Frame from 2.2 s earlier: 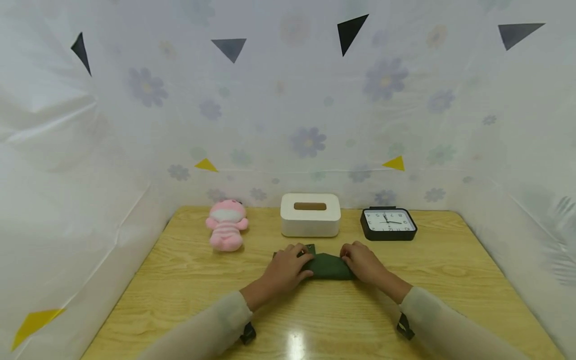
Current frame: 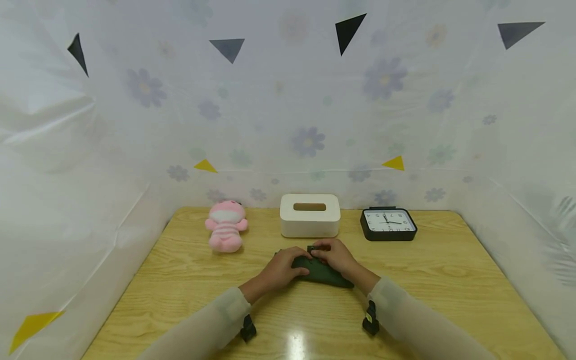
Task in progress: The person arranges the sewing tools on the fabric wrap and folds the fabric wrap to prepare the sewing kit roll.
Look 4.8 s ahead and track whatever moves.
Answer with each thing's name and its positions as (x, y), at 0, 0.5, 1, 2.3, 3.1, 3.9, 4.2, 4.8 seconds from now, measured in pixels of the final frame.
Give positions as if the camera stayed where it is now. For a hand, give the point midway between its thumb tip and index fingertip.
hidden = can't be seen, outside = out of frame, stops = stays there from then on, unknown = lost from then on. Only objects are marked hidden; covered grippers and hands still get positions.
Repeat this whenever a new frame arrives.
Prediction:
right hand: (313, 251) (312, 255) (312, 258) stops

